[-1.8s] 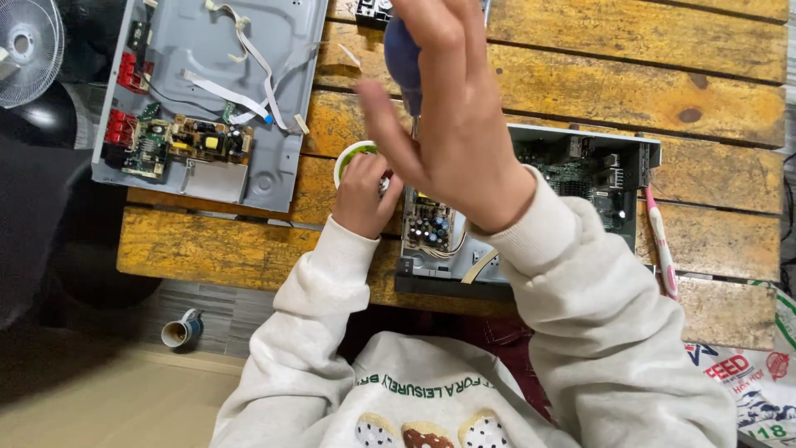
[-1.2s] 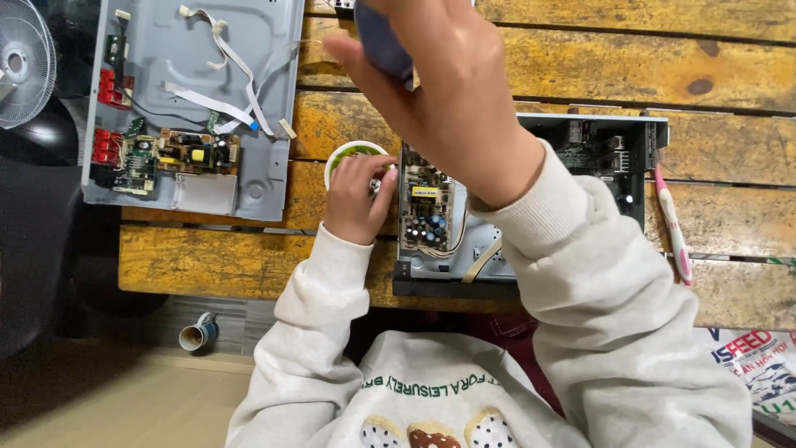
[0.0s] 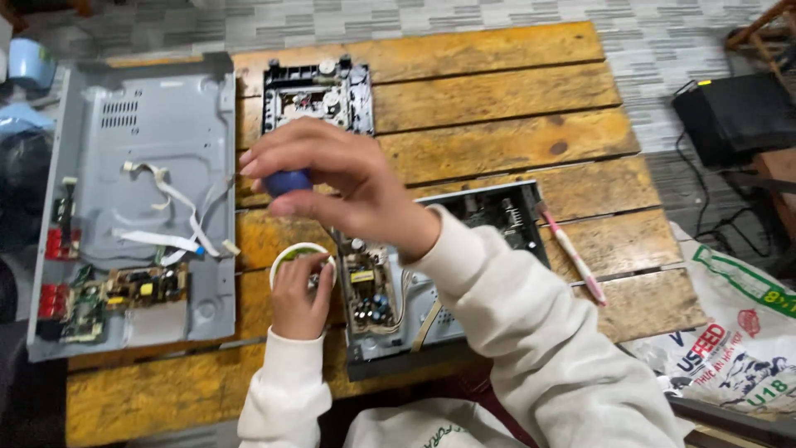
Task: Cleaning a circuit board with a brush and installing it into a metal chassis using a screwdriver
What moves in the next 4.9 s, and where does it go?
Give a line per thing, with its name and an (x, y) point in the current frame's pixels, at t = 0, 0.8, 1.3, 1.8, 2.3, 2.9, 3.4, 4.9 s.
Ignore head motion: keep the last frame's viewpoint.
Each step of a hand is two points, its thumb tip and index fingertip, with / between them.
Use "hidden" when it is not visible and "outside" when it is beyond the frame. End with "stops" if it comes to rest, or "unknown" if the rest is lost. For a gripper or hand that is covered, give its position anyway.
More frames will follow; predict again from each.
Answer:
blue-handled screwdriver: (290, 185) (309, 156) (290, 185) (317, 214) (318, 180) (275, 283) (451, 225) (445, 257)
left hand: (329, 268)/(327, 259) (325, 266)/(323, 255) (321, 269)/(318, 260) (315, 264)/(312, 255) (326, 269)/(324, 259) (315, 275)/(309, 257) (311, 267)/(308, 262) (373, 285)/(373, 268)
right hand: (270, 214)/(253, 177) (289, 169)/(288, 117) (289, 208)/(275, 154) (292, 234)/(308, 187) (272, 203)/(258, 201) (235, 313)/(226, 282) (503, 148)/(510, 136) (400, 245)/(409, 253)

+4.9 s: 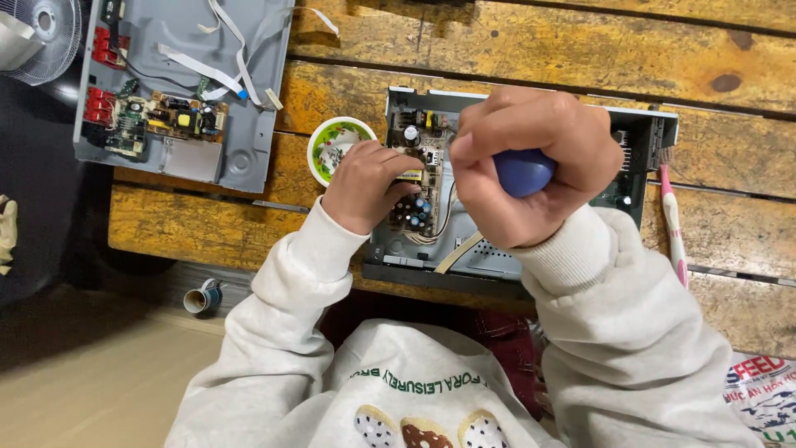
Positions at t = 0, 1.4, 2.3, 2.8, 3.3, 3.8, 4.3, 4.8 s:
blue-handled screwdriver: (520, 171) (536, 177) (524, 183) (518, 183) (531, 178) (548, 167) (567, 156) (502, 84)
left hand: (416, 189)/(421, 169) (409, 190)/(418, 173) (407, 187)/(419, 171) (409, 188)/(421, 171) (411, 191)/(422, 171) (414, 195)/(416, 168) (385, 180)/(381, 142) (340, 160)/(333, 152)
right hand: (461, 136)/(470, 150) (471, 143)/(484, 153) (460, 147)/(469, 159) (455, 147)/(462, 159) (472, 140)/(478, 153) (484, 133)/(499, 148) (508, 118)/(514, 137) (534, 9)/(552, 9)

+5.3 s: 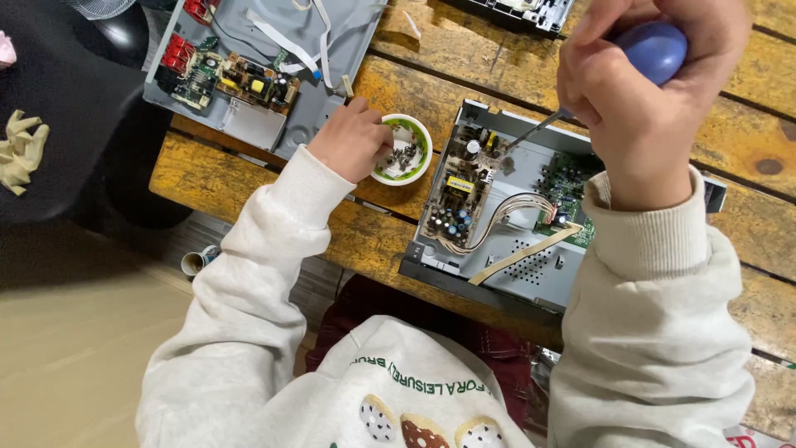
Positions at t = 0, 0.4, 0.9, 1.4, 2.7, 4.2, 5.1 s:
blue-handled screwdriver: (567, 109) (568, 115) (571, 114) (573, 114) (576, 113) (656, 94) (616, 95)
small metal screw: hidden (380, 139) (390, 133) (409, 149) hidden hidden hidden
left hand: (384, 148)/(382, 147) (381, 138)/(387, 140) (386, 145)/(393, 111) (411, 156)/(404, 138) (399, 154)/(404, 143) (482, 169)/(484, 164) (486, 159)/(484, 161)
right hand: (583, 46)/(590, 42) (580, 54)/(586, 47) (584, 47)/(588, 43) (582, 45)/(587, 44) (580, 49)/(585, 42) (698, 12)/(690, 84) (653, 72)/(633, 80)

